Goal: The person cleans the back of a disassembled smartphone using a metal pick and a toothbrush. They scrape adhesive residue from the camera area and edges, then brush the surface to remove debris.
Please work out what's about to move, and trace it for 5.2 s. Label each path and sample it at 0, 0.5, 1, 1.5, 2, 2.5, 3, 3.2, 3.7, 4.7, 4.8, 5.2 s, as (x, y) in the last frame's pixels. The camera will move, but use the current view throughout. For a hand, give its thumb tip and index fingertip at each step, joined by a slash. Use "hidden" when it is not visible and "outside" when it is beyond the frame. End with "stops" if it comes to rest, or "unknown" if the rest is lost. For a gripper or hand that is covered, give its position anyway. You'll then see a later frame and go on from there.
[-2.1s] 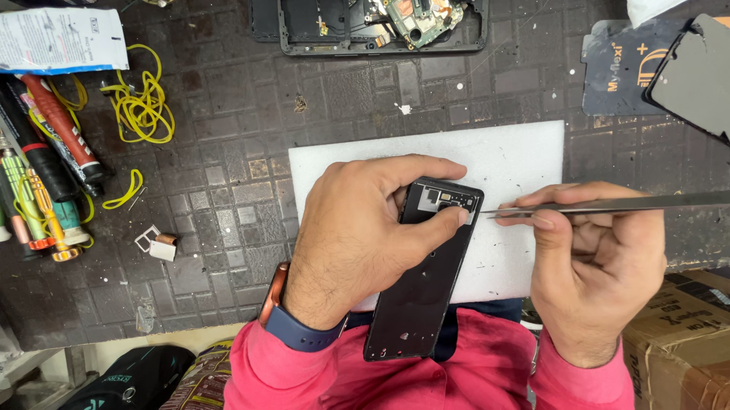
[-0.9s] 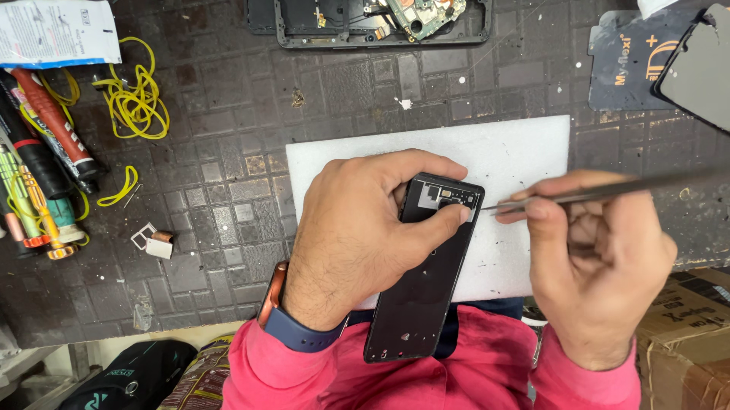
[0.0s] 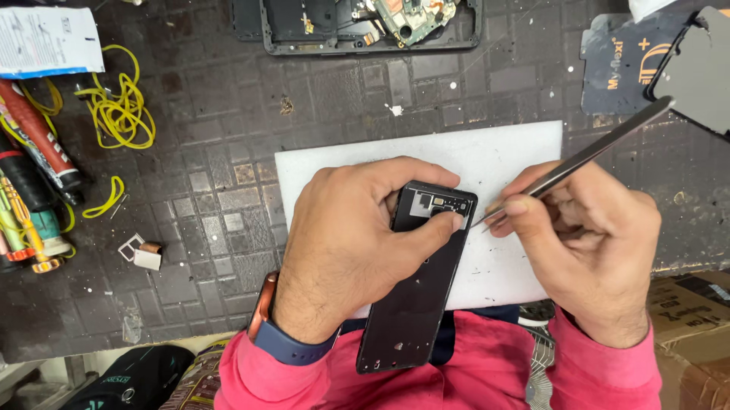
black smartphone frame: (415, 278) (416, 277) (413, 271) (403, 246) (403, 248) (402, 249) (404, 247) (406, 245) (407, 244) (410, 248) stops
long metal tweezers: (573, 162) (566, 184) (606, 166) (609, 212) (544, 204) (531, 207) (529, 219) (515, 233) (537, 230) (549, 387) (548, 387) (561, 385)
left hand: (451, 219)/(447, 182) (452, 218)/(445, 180) (444, 207)/(433, 171) (397, 167)/(374, 140) (399, 164)/(379, 139) (403, 161)/(379, 136) (403, 162)/(380, 137) (407, 160)/(385, 132) (408, 161)/(386, 137) stops
right hand: (513, 193)/(516, 188) (503, 206)/(508, 197) (534, 187)/(537, 181) (567, 222)/(566, 208) (487, 238)/(492, 225) (476, 236)/(486, 224) (477, 252)/(482, 247) (475, 267)/(482, 260) (480, 263)/(488, 252) (501, 331)/(516, 328) (497, 328)/(513, 326) (498, 323)/(520, 323)

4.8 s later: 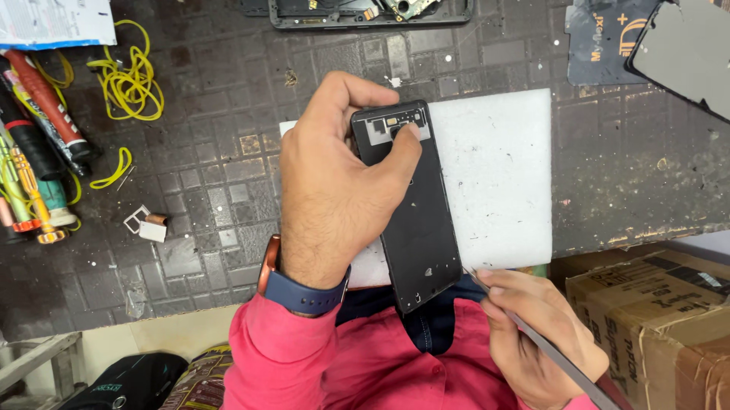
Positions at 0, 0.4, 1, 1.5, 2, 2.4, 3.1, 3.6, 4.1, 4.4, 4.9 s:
long metal tweezers: (542, 343) (554, 339) (555, 335) (549, 333) (533, 340) (516, 344) (513, 329) (513, 318) (515, 323) (513, 310) (546, 300)
right hand: (492, 293)/(507, 288) (493, 287)/(514, 285) (495, 286)/(515, 283) (495, 284)/(517, 282) (484, 289)/(505, 286) (476, 282)/(484, 280) (477, 267)/(483, 269) (477, 252)/(479, 258) (475, 266)/(478, 265) (474, 252)/(474, 248) (479, 253)/(488, 250)

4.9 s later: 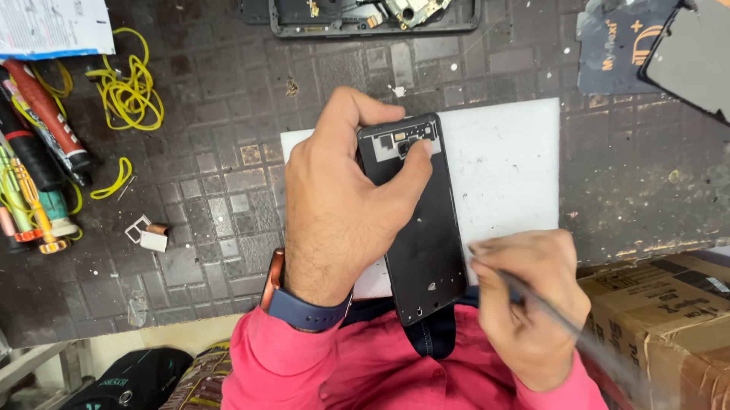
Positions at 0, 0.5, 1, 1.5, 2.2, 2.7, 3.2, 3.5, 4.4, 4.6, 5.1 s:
long metal tweezers: (553, 313) (560, 255) (482, 252) (479, 260) (526, 247) (674, 106) stops
left hand: (424, 141)/(388, 118) (430, 145)/(393, 122) (431, 144)/(391, 121) (435, 144)/(395, 120) (429, 141)/(390, 118) (431, 145)/(395, 124) (430, 141)/(394, 121) (424, 141)/(388, 122) (427, 146)/(414, 111) (428, 140)/(416, 106) (430, 147)/(415, 117)
right hand: (485, 263)/(494, 261) (512, 265)/(532, 253) (471, 270)/(489, 264) (469, 267)/(494, 271) (527, 264)/(519, 272) (637, 68)/(694, 8) outside (639, 65)/(635, 37) (493, 298)/(479, 257) (494, 310)/(477, 260) (491, 302)/(477, 253)

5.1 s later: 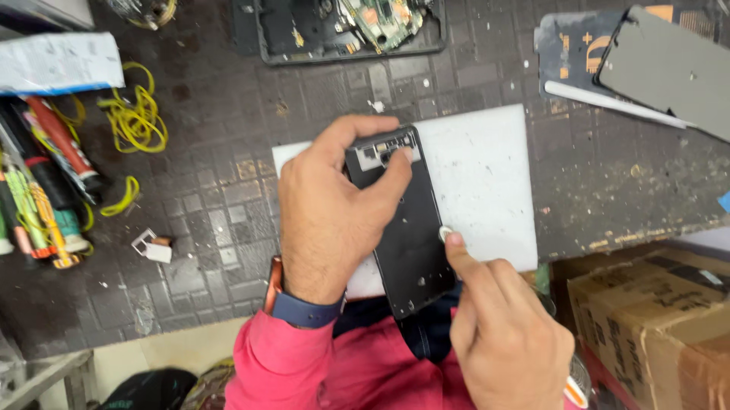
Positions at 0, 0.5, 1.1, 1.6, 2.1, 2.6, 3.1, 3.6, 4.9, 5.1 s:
orange and white toothbrush: (519, 322) (524, 337) (517, 337) (513, 323) (518, 355) (516, 339) (513, 338) (527, 360) (510, 303) (513, 328)
right hand: (472, 294)/(455, 248) (476, 294)/(456, 249) (472, 297)/(458, 252) (475, 294)/(460, 255) (475, 304)/(461, 260) (476, 304)/(460, 266) (478, 311)/(464, 275) (488, 317)/(479, 287) (465, 271)/(451, 238) (470, 291)/(457, 257)

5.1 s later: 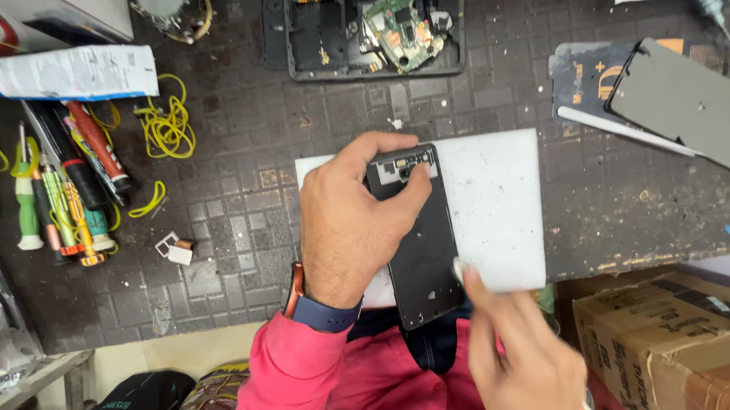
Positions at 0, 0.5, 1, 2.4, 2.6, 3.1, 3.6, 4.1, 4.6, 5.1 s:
orange and white toothbrush: (527, 345) (538, 368) (532, 378) (544, 384) (544, 370) (536, 387) (508, 369) (493, 360) (495, 363) (504, 355)
right hand: (485, 306)/(474, 273) (494, 321)/(489, 294) (489, 332)/(484, 303) (496, 331)/(482, 297) (498, 341)/(480, 296) (491, 343)/(472, 287) (488, 329)/(488, 292) (480, 323)/(484, 285) (477, 321)/(475, 286) (480, 324)/(474, 286)

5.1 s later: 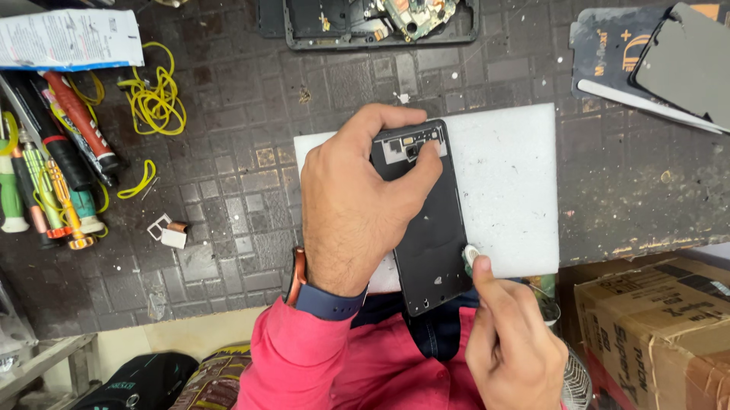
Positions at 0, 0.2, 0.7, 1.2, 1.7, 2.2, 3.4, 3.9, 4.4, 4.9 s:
black smartphone frame: (424, 218) (426, 221) (427, 223) (427, 224) (428, 221) (425, 220) (427, 222) (424, 213) (424, 209) (481, 210)
long metal tweezers: (649, 108) (649, 108) (649, 108) (649, 108) (649, 108) (649, 108) (658, 95) (694, 200) (649, 204) (653, 186)
orange and white toothbrush: (517, 342) (523, 374) (539, 343) (528, 311) (520, 307) (584, 277) (659, 37) stops
left hand: (434, 144)/(417, 122) (435, 144)/(418, 121) (436, 144)/(419, 121) (436, 148)/(417, 124) (437, 147)/(416, 120) (434, 146)/(415, 120) (438, 145)/(418, 115) (418, 137)/(412, 107) (426, 147)/(408, 110) (519, 158)/(511, 136)
right hand: (487, 308)/(482, 269) (502, 327)/(496, 290) (504, 299)/(517, 277) (478, 276)/(495, 272) (475, 272)/(492, 274) (551, 237)/(564, 239) (646, 94)/(655, 91) outside/(698, 188) (590, 205)/(614, 190) (613, 188)/(624, 175)

